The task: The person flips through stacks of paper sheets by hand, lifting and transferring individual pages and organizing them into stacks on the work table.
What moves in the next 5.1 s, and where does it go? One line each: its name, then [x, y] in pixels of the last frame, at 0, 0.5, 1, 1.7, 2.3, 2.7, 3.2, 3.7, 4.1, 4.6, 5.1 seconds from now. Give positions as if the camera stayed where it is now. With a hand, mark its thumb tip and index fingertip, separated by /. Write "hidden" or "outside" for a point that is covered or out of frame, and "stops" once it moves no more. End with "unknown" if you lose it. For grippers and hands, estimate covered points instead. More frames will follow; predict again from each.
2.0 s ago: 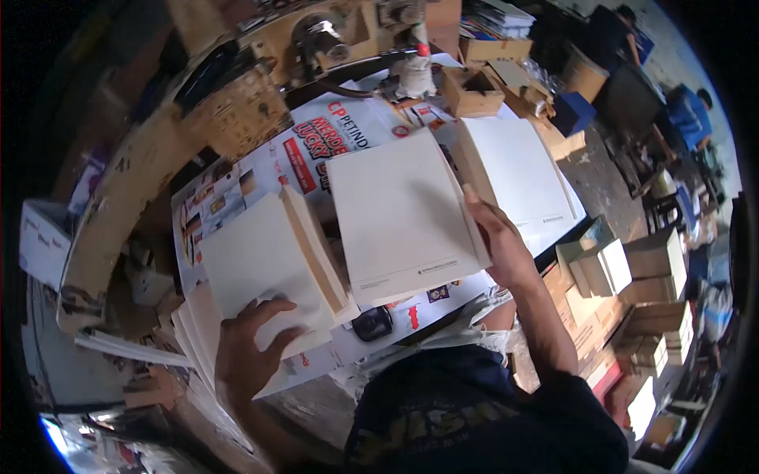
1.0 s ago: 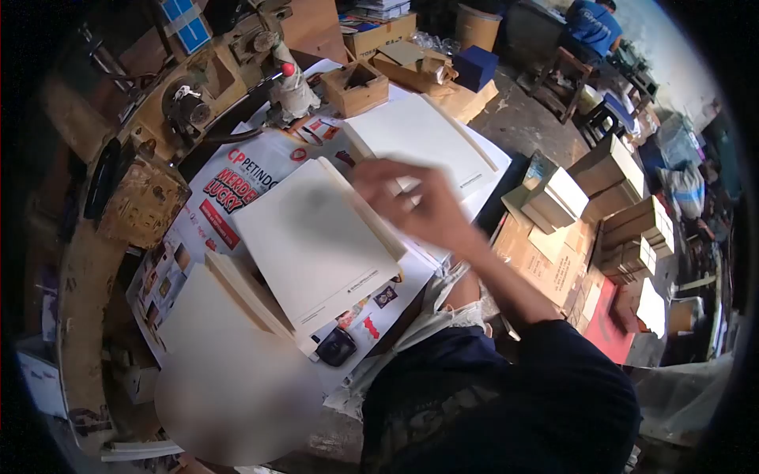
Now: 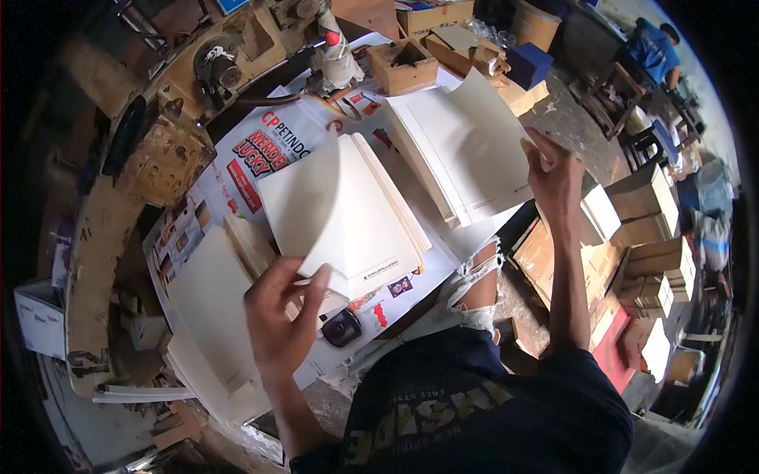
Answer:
bunch of cream paper sheets: [468, 145] [360, 177] [309, 234] [201, 328] [597, 145] [590, 154] [480, 153] [459, 147] [330, 214] [292, 237] [201, 351]
left hand: [322, 273]/[322, 267] [294, 365]/[251, 316] [175, 401]/[163, 387] [179, 374]/[146, 358] [527, 188]/[520, 176] [516, 163]/[505, 164] [390, 279]/[364, 261] [297, 294]/[291, 285] [269, 361]/[238, 327] [173, 400]/[166, 385] [185, 385]/[179, 379]
right hand: [529, 144]/[533, 133] [432, 173]/[430, 151] [371, 231]/[364, 203] [254, 319]/[239, 294] [623, 180]/[616, 174] [613, 184]/[606, 179] [531, 125]/[513, 137] [513, 150]/[508, 138] [394, 205]/[408, 180] [358, 244]/[346, 207] [246, 356]/[223, 313]

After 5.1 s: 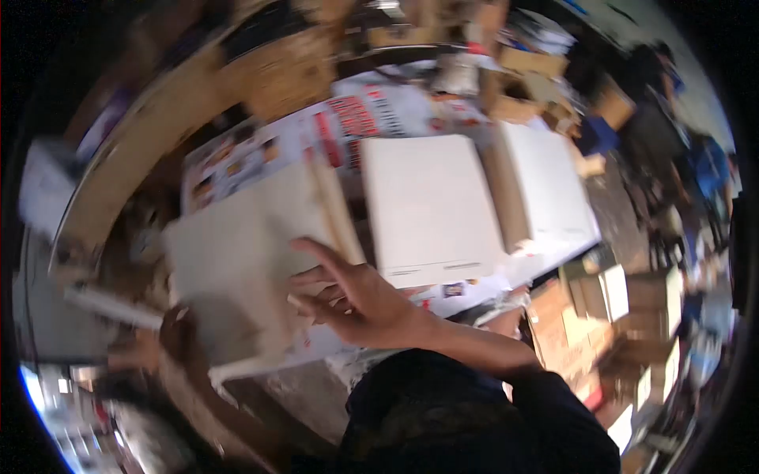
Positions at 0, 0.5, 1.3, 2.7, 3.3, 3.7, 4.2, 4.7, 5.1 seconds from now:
bunch of cream paper sheets: hidden [546, 183] [564, 177] [259, 275] [600, 207] [655, 236] [588, 198] [551, 191] [508, 185]
left hand: [188, 315]/[184, 306] [179, 296]/[168, 286] [449, 258]/[436, 255] [217, 310]/[189, 285] [589, 216]/[570, 178] [592, 247]/[587, 213] [563, 234]/[552, 205] [451, 236]/[437, 242] [427, 247]/[416, 242]
right hand: [310, 303]/[300, 249] [579, 213]/[595, 199] [608, 214]/[604, 198] [332, 298]/[321, 247] [625, 263]/[622, 244] [663, 271]/[663, 260] [615, 223]/[616, 211] [591, 198]/[588, 193] [561, 208]/[565, 185]

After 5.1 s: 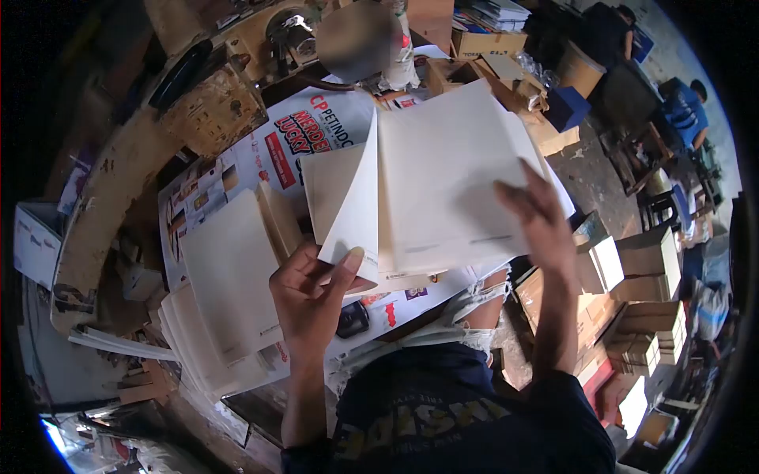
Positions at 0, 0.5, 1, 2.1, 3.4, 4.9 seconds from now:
bunch of cream paper sheets: [448, 178] [367, 216] [339, 218] hidden hidden hidden
bunch of cream paper sheets: hidden hidden hidden [497, 171] [368, 209] [457, 187]
left hand: [352, 260]/[343, 256] [292, 353]/[254, 308] [177, 347]/[177, 338] [214, 286]/[197, 272] [233, 321]/[228, 321] [438, 231]/[400, 184]
right hand: [508, 192]/[515, 166] [433, 206]/[441, 179] [396, 225]/[398, 190] [545, 194]/[553, 177] [420, 213]/[415, 189] [506, 224]/[486, 212]

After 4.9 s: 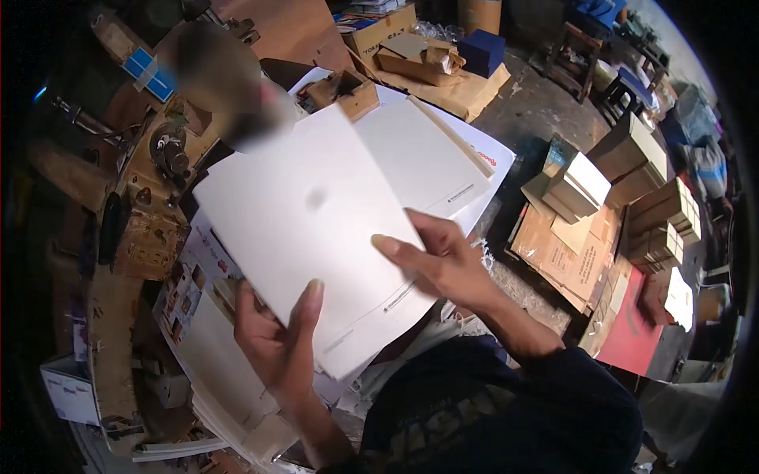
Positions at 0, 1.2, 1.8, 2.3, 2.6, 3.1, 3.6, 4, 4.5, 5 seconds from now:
bunch of cream paper sheets: [318, 235] [553, 108] [505, 110] [428, 166] [427, 165] [363, 196] [283, 280] [224, 356] [231, 412] hidden
left hand: [310, 288]/[271, 258] [469, 198]/[446, 183] [434, 181]/[425, 188] [364, 310]/[325, 278] [356, 316]/[325, 290] [282, 376]/[232, 347] [223, 399]/[228, 408] [202, 420]/[200, 409] [221, 435]/[216, 436] [225, 417]/[209, 427]
right hand: [384, 242]/[370, 234] [592, 128]/[586, 116] [545, 113]/[543, 105] [476, 133]/[470, 142] [461, 173]/[467, 136] [405, 196]/[408, 161] [311, 273]/[303, 248] [244, 349]/[232, 312] [286, 412]/[274, 401] [300, 453]/[274, 436]

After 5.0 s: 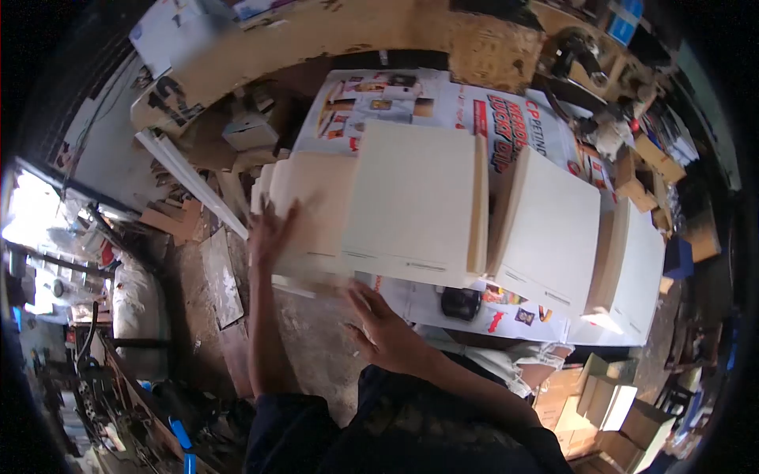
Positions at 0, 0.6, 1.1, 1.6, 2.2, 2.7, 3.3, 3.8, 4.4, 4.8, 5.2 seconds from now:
bunch of cream paper sheets: hidden hidden hidden hidden [641, 275] [634, 269] [639, 275] [571, 231] [558, 234] [555, 230] [554, 229]
stack of cream paper: [302, 216] [297, 224] [286, 210] [290, 201] [296, 207] stops
left hand: [296, 209]/[262, 195] [285, 206]/[261, 187] [272, 195]/[269, 199] [274, 201]/[272, 191] [297, 167]/[260, 136] [574, 310]/[585, 278] [502, 266]/[495, 254] [457, 302]/[468, 232] [436, 296]/[430, 239] [435, 294]/[430, 241] [357, 235]/[355, 218]
right hand: [349, 331]/[350, 291] [314, 310]/[339, 266] [289, 264]/[314, 221] [289, 251]/[315, 214] [397, 389]/[387, 370] [643, 310]/[655, 307] [656, 306]/[669, 299] [609, 264]/[612, 247] [588, 261]/[599, 238] [591, 257]/[596, 240] [580, 258]/[588, 229]

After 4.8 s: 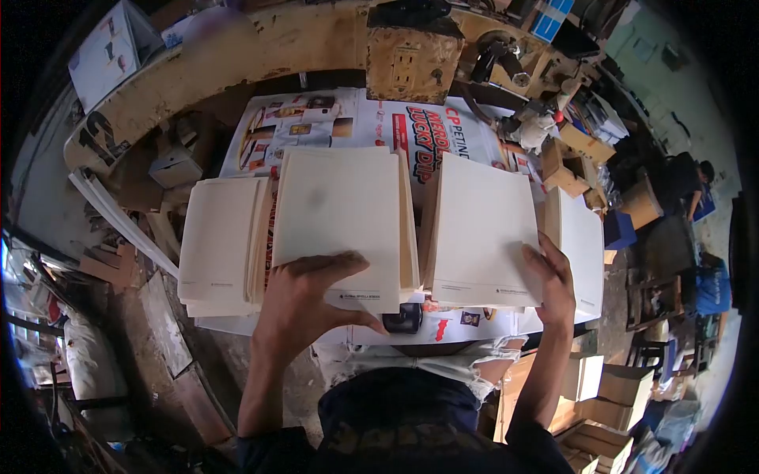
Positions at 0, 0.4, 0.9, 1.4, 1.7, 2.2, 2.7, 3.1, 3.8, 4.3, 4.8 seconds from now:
bunch of cream paper sheets: [486, 231] [485, 231] [319, 231] [524, 232] [660, 307] [614, 285] [583, 255] [502, 235] [386, 210] [217, 216] hidden
left hand: [374, 315]/[360, 264] [286, 269]/[282, 251] [269, 248]/[253, 224] [518, 277]/[497, 202] [606, 306]/[607, 288] [612, 290]/[605, 269] [518, 265]/[503, 268] [389, 321]/[385, 263] [193, 252]/[200, 223] [186, 235]/[180, 224] [244, 204]/[230, 187]
right hand: [527, 251]/[530, 233] [516, 254]/[520, 225] [379, 260]/[372, 214] [580, 293]/[566, 271] [658, 347]/[661, 335] [635, 319]/[636, 315] [609, 282]/[615, 274] [556, 267]/[557, 251] [446, 241]/[455, 210] [390, 300]/[379, 258] [594, 292]/[611, 286]

